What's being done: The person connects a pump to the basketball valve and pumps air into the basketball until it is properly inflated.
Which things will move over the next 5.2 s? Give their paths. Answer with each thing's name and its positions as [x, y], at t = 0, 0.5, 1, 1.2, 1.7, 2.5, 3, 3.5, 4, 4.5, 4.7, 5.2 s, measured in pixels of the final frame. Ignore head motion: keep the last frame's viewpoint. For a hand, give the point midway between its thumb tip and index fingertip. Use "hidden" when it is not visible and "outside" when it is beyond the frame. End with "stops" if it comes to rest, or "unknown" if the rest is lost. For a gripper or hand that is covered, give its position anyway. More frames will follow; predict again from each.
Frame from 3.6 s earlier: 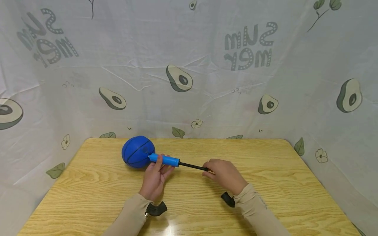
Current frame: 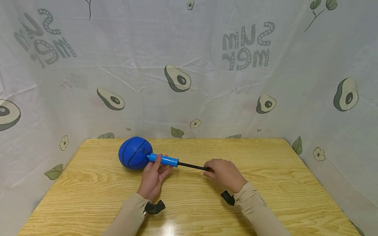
small blue basketball: [135, 153] [143, 159] [142, 157] [140, 155] [139, 153] [142, 157] [142, 156] [145, 159] [142, 156] [144, 159] [145, 158] [142, 156]
blue hand pump with black handle: [171, 162] [183, 169] [181, 167] [175, 163] [175, 163] [179, 165] [180, 166] [184, 169] [180, 166] [184, 170] [185, 169] [180, 165]
left hand: [164, 155] [177, 162] [175, 160] [169, 156] [169, 156] [173, 158] [175, 160] [179, 162] [174, 160] [179, 162] [180, 163] [174, 159]
right hand: [208, 173] [199, 177] [200, 176] [204, 174] [204, 175] [202, 176] [206, 178] [199, 178] [208, 176] [201, 178] [199, 177] [207, 174]

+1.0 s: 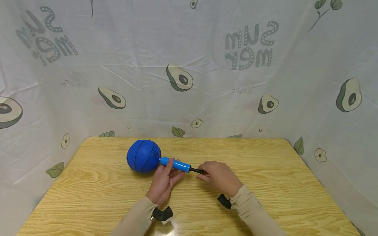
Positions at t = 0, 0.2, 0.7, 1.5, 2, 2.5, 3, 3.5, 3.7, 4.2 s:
right hand: [201, 176] [205, 174] [205, 175] [203, 175] [207, 178] [200, 177] [209, 176] [202, 178] [201, 177] [208, 174]

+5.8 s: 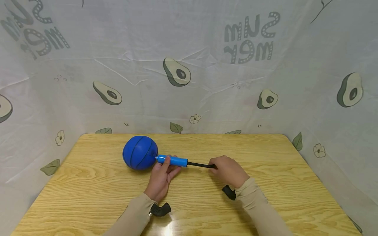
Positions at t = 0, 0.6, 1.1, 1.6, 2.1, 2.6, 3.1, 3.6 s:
small blue basketball: [140, 153] [142, 154] [144, 154] [151, 155] [152, 154] [151, 161] [152, 161] [154, 162]
blue hand pump with black handle: [180, 162] [183, 165] [184, 164] [190, 161] [190, 161] [189, 165] [191, 165] [193, 164]
left hand: [174, 156] [178, 158] [179, 157] [187, 168] [164, 153] [165, 154] stops
right hand: [213, 170] [199, 173] [195, 167] [198, 163] [197, 162] [194, 163] [196, 164] [199, 163]

